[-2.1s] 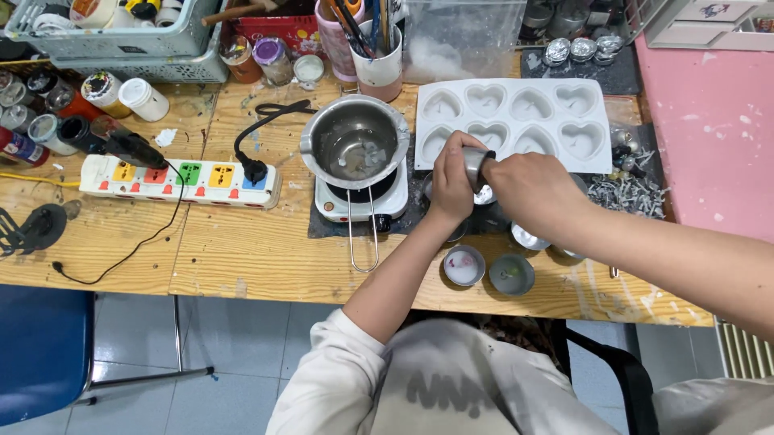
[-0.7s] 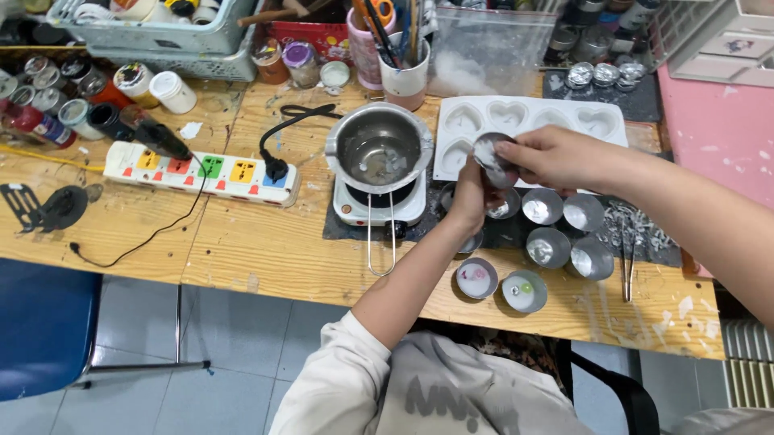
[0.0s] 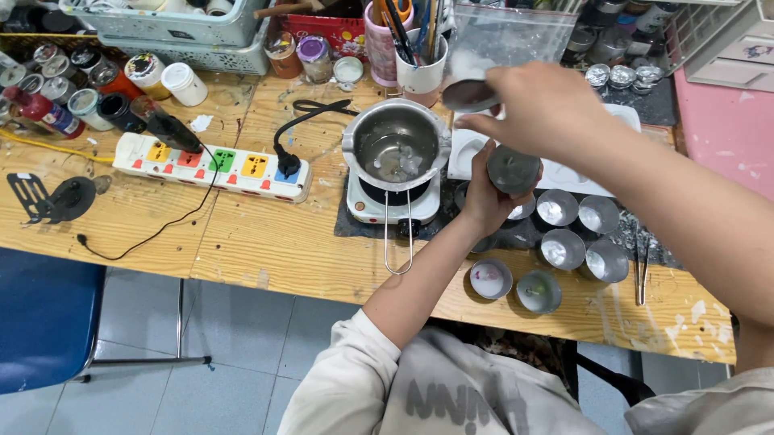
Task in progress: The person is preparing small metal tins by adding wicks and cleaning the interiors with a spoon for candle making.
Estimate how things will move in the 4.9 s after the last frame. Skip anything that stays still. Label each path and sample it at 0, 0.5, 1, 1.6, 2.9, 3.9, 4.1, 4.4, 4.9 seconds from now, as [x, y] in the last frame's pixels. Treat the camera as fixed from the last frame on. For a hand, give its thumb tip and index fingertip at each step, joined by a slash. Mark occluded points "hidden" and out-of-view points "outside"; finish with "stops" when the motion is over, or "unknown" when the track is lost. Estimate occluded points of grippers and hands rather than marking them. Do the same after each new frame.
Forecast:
small metal tin: [513, 169] [527, 172] [546, 172] [557, 187] [514, 179] [510, 190] [504, 182] [514, 182] [515, 189]
metal spoon: [474, 95] [573, 153] [586, 160] [572, 173] [536, 174] [520, 184] [516, 175] [528, 174] [527, 186]
left hand: [486, 138]/[531, 157] [524, 169]/[532, 152] [529, 181]/[544, 150] [536, 191]/[558, 155] [483, 152]/[519, 160] [496, 158]/[519, 175] [487, 151]/[515, 169] [501, 153]/[527, 174] [498, 160]/[523, 178]
right hand: [464, 126]/[495, 95] [555, 172]/[559, 157] [577, 167]/[585, 159] [583, 178]/[577, 161] [571, 196]/[570, 173] [552, 204]/[547, 187] [556, 194]/[549, 174] [570, 194]/[561, 173] [574, 207]/[563, 189]

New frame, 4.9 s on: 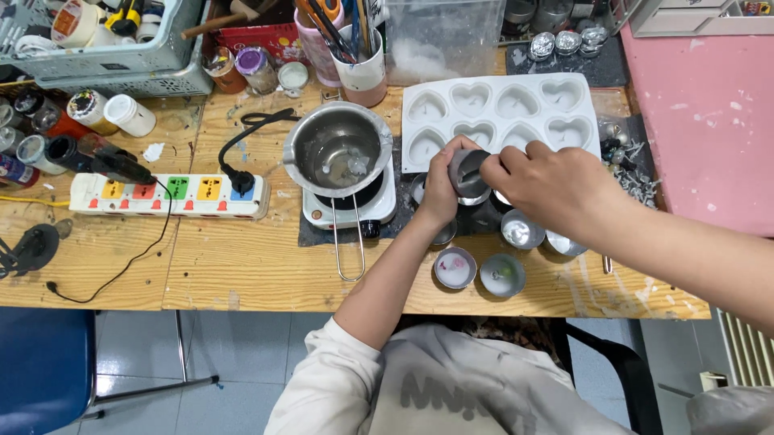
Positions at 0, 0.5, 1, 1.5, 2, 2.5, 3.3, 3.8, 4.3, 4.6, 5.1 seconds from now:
small metal tin: [469, 173] [476, 175] [478, 177] [482, 177] [476, 166] [472, 160] [482, 172] [485, 161] [483, 170] [485, 171] [479, 161]
metal spoon: [475, 170] [504, 197] [530, 221] [555, 244] [562, 224] [442, 126] [374, 115] [374, 121] [374, 125] [372, 125] [393, 113]
left hand: [446, 146]/[476, 160] [459, 145]/[482, 169] [459, 155]/[479, 166] [467, 155]/[488, 162] [450, 153]/[483, 145] [446, 147]/[473, 152] [460, 144]/[481, 154] [450, 140]/[474, 138] [451, 141]/[476, 142] [452, 139]/[478, 154] [456, 137]/[485, 136]
right hand: [524, 184]/[510, 168] [514, 188]/[511, 178] [509, 194]/[508, 195] [487, 189]/[492, 200] [482, 171]/[483, 197] [442, 125]/[461, 154] [370, 134]/[407, 110] [379, 140]/[377, 116] [363, 158]/[399, 103] [374, 151]/[403, 112] [409, 130]/[407, 90]

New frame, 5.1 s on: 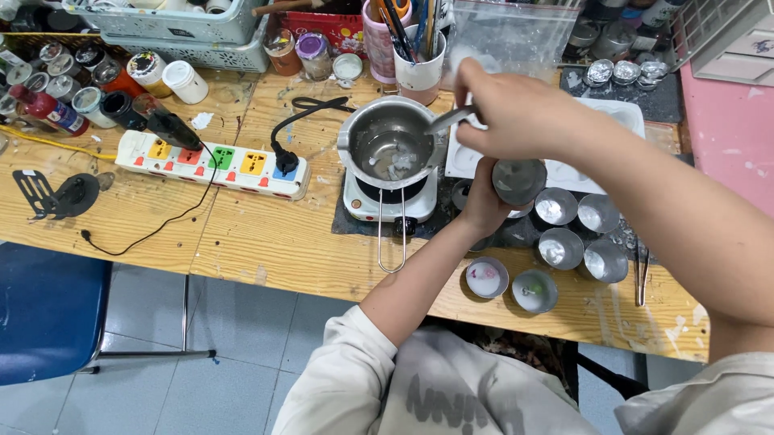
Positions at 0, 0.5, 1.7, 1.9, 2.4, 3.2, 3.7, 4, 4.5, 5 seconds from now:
small metal tin: [519, 179] [512, 178] [509, 181] [514, 181] [506, 177] [511, 190] [506, 182] [511, 193] [516, 189] [521, 182]
metal spoon: [451, 118] [533, 163] [517, 175] [523, 185] [518, 164] [520, 178] [518, 168] [525, 175] [534, 170] [536, 165]
left hand: [500, 153]/[528, 156] [484, 149]/[521, 161] [488, 149]/[526, 160] [492, 149]/[527, 162] [481, 153]/[515, 161] [493, 157]/[526, 172] [489, 157]/[515, 172] [496, 163]/[524, 174] [502, 157]/[528, 163] [507, 155]/[527, 167]
right hand: [464, 137]/[468, 99] [586, 174]/[583, 169] [563, 189]/[558, 170] [573, 200]/[566, 179] [560, 179]/[563, 178] [569, 189]/[571, 184] [559, 182]/[565, 183] [566, 184]/[574, 184] [571, 182]/[573, 172] [576, 177]/[572, 168]

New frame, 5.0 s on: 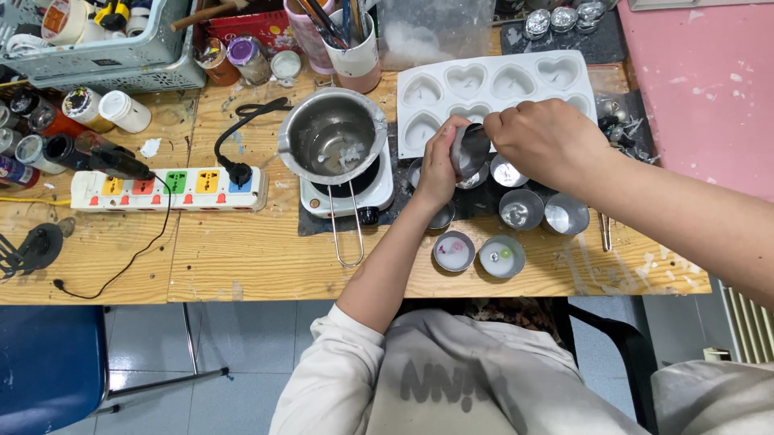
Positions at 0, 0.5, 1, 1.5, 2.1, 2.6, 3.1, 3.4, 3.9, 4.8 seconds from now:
metal spoon: [476, 132] [473, 132] [472, 130] [485, 135] [480, 133] [484, 116] [498, 127] [521, 132] [493, 136] [487, 140]
left hand: [449, 126]/[472, 134] [434, 119]/[466, 127] [444, 122]/[474, 124] [455, 129]/[480, 137] [449, 126]/[474, 131] [440, 116]/[468, 120] [442, 121]/[474, 121] [446, 124]/[472, 123] [456, 140]/[469, 125] [456, 126]/[478, 135]
right hand: [517, 136]/[512, 127] [492, 137]/[503, 127] [511, 138]/[515, 135] [518, 139]/[521, 134] [503, 142]/[508, 136] [501, 124]/[528, 121] [515, 134]/[531, 132] [539, 145]/[535, 136] [516, 156]/[511, 127] [522, 159]/[521, 150]

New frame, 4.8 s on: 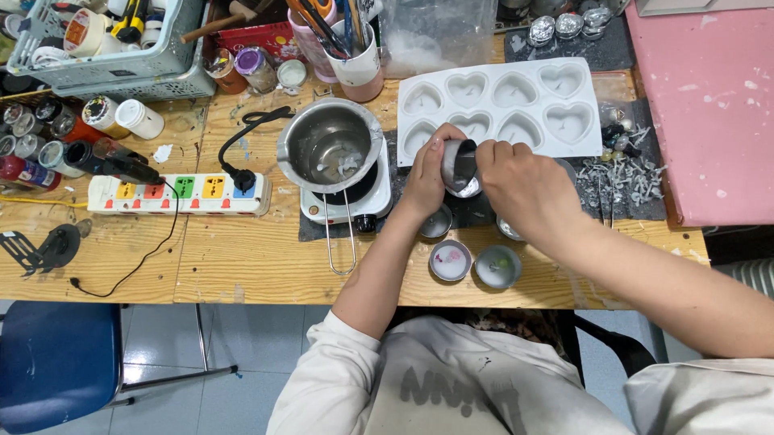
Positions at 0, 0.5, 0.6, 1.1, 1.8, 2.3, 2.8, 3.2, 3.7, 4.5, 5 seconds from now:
small metal tin: [458, 166] [461, 170] [463, 171] [464, 158] [470, 163] [474, 172] [479, 155] hidden hidden [479, 213] [476, 224]
metal spoon: [468, 153] [472, 150] [474, 153] [489, 151] [493, 181] [491, 182] [446, 112] [350, 137] [424, 109] [608, 199] [607, 205]
round piece of white wax: hidden hidden hidden [469, 163] [470, 164] [448, 148] [420, 127] [342, 157] [351, 167] stops
left hand: [438, 139]/[463, 147] [443, 139]/[465, 154] [446, 141]/[468, 156] [440, 131]/[475, 141] [446, 135]/[477, 143] [465, 143]/[465, 186] [453, 134]/[470, 173] [475, 146]/[480, 175] [489, 148]/[492, 130] [480, 244]/[468, 226] [485, 248]/[473, 223]
right hand: [503, 172]/[501, 163] [507, 159]/[503, 150] [512, 161]/[510, 155] [506, 159]/[519, 152] [508, 198]/[481, 159] [501, 199]/[489, 174] [453, 139]/[440, 123] [353, 151]/[353, 137] [423, 131]/[427, 111] [587, 206]/[590, 199] [604, 216]/[630, 185]

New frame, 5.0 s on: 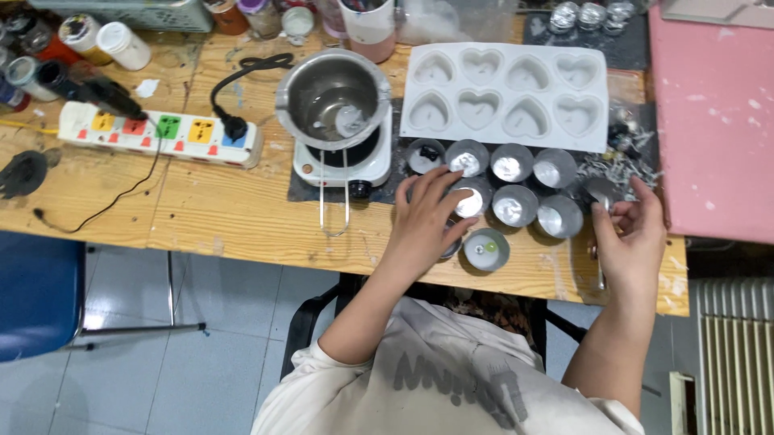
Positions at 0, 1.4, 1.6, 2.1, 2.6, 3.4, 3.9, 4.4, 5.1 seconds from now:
tin with wax and green bead: [486, 250] [486, 250] [486, 250] [486, 250] [486, 250] [525, 237] [544, 222] [517, 206] [507, 178]
tin with wax and pink beads: [451, 248] [451, 248] [451, 248] [451, 248] [438, 243] [444, 242] [493, 246] [502, 241] [502, 241]
left hand: [475, 223]/[468, 196] [373, 205]/[351, 207] [374, 207]/[352, 210] [386, 219]/[377, 221] [438, 252]/[430, 228] [450, 268]/[447, 215] [494, 269]/[498, 227] [530, 210]/[512, 158] [508, 164]/[505, 150]
right hand: [595, 207]/[625, 180] [596, 205]/[600, 204] [599, 202]/[604, 203] [618, 168]/[611, 173] [568, 202]/[569, 200] [505, 266]/[539, 217] [530, 245]/[565, 197] [506, 229]/[534, 181] [501, 201]/[518, 149]

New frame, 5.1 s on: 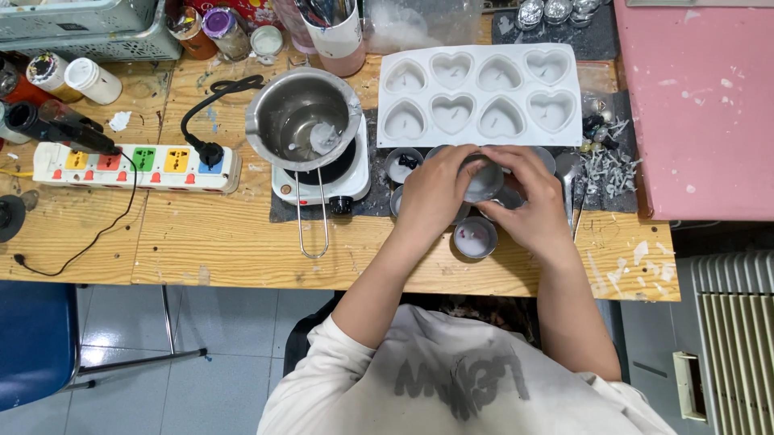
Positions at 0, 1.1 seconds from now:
tin with wax and green bead: [480, 179] [498, 170]
left hand: [479, 165]/[476, 151] [483, 165]/[487, 135]
right hand: [476, 202]/[485, 151] [484, 173]/[492, 153]

